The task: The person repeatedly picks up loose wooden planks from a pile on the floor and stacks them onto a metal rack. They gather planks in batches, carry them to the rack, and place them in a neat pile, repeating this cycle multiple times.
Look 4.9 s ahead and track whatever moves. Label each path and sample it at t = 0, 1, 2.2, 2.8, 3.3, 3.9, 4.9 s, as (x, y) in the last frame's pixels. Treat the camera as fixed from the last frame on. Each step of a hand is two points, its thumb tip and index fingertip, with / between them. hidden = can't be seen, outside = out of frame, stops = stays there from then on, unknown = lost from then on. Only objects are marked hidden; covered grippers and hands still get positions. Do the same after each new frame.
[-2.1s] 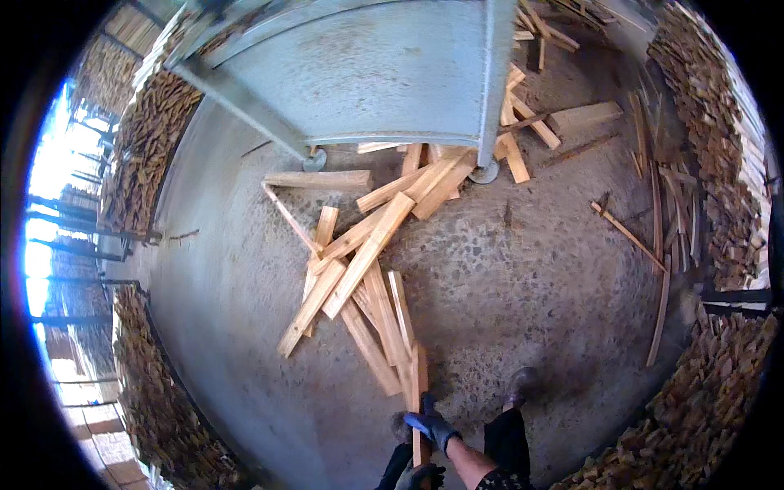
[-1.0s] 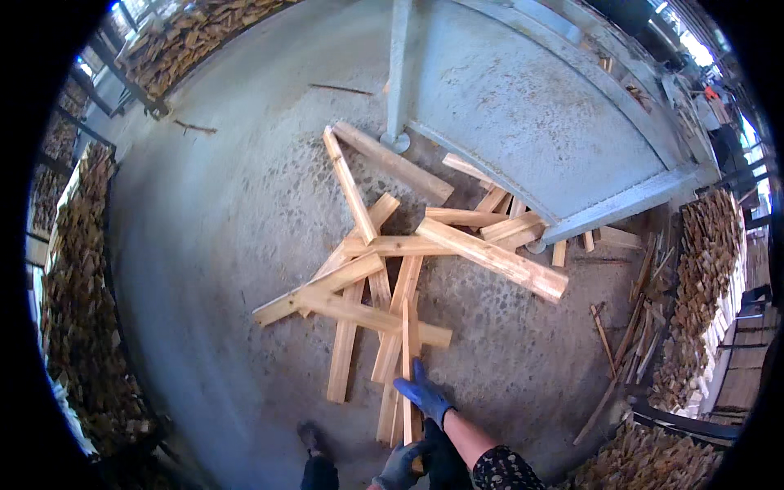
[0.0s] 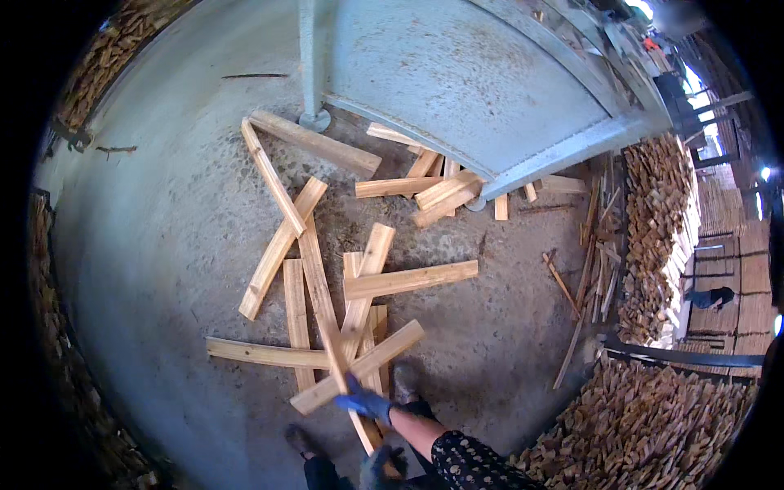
bundle of wooden planks: (358, 410) (356, 381) (243, 388) (261, 414) (349, 321) (378, 320) (352, 368)
light wooden plank: (358, 367) (358, 367) (358, 367) (358, 367) (371, 381) (398, 371) hidden
left hand: (381, 451)/(392, 445) (396, 455)/(393, 441) (271, 478)/(275, 470) (288, 488)/(282, 476) (307, 389)/(304, 360) (353, 356)/(359, 324) (330, 401)/(327, 398)
right hand: (334, 398)/(350, 373) (341, 385)/(353, 359) (224, 400)/(251, 384) (347, 427)/(361, 417) (346, 404)/(369, 398) (374, 415)/(399, 404) (358, 412)/(355, 404)

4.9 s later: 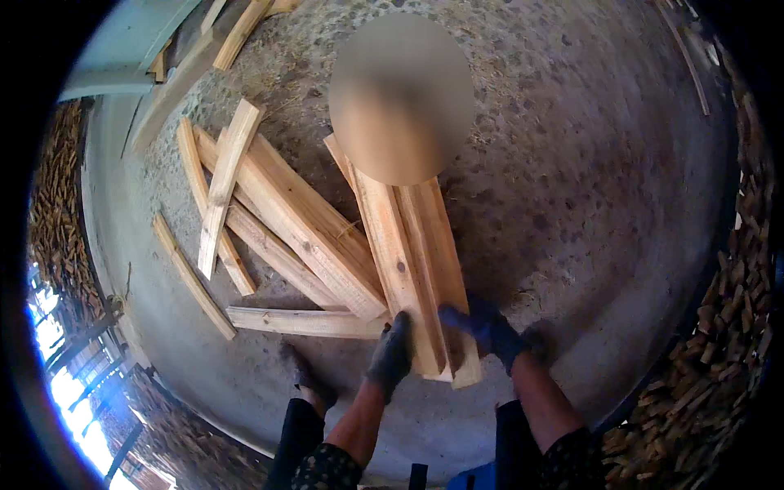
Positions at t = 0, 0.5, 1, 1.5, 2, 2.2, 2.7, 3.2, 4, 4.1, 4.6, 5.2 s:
bundle of wooden planks: (404, 245) (378, 326) (468, 446) (454, 435) (457, 434) (464, 432) (467, 443) (460, 448) (144, 446) (137, 454) outside (192, 482)
left hand: (404, 316)/(410, 310) (337, 385)/(362, 372) outside outside/(465, 470) (398, 471)/(461, 457) (415, 469)/(470, 454) (430, 482)/(470, 451) (441, 474)/(463, 438) (151, 464)/(179, 439) (139, 466)/(164, 448) outside (169, 461)/(173, 467)
right hand: (445, 311)/(447, 295) (369, 424)/(392, 377) outside outside/(470, 443) (462, 446)/(479, 406) (499, 466)/(499, 433) (485, 465)/(484, 442) (460, 464)/(454, 455) (149, 449)/(165, 441) (137, 446)/(146, 436) (138, 487)/(146, 481) (154, 436)/(157, 429)

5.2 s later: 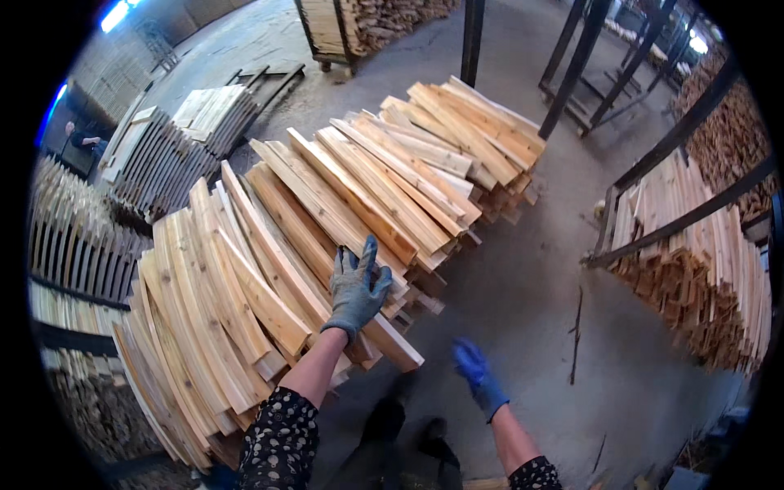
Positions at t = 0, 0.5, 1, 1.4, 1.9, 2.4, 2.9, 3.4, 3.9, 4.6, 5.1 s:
pale grooved wooden plank: outside outside outside outside outside outside (485, 480) (489, 483) outside outside outside
left hand: (392, 274)/(371, 237) (386, 297)/(367, 249) (361, 297)/(356, 261) (415, 395)/(426, 368) outside outside/(483, 477) (458, 488)/(479, 476) (465, 488)/(488, 478) outside outside outside
right hand: (455, 353)/(456, 340) (403, 357)/(413, 336) (412, 410)/(424, 395) outside outside outside outside outside outside outside outside

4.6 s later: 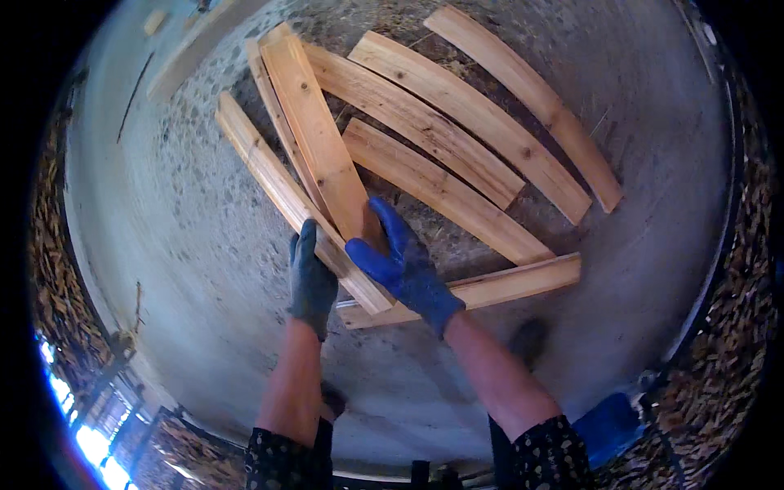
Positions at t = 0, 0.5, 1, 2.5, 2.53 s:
pale grooved wooden plank: (294, 206) (296, 265) (438, 307) (361, 256) (363, 254)
tan wooden plank: (325, 153) (341, 223) (476, 269) (398, 214) (400, 214)
tan wooden plank: (537, 98) (537, 98) (537, 98) (477, 124) (481, 124)
left hand: (314, 222)/(323, 212) (297, 284)/(338, 275) (465, 317)/(484, 303) (387, 261)/(408, 263) (387, 259)/(407, 263)
right hand: (358, 246)/(385, 198) (349, 316)/(360, 272) (511, 312)/(510, 278) (507, 149)/(509, 128) (510, 140)/(513, 120)

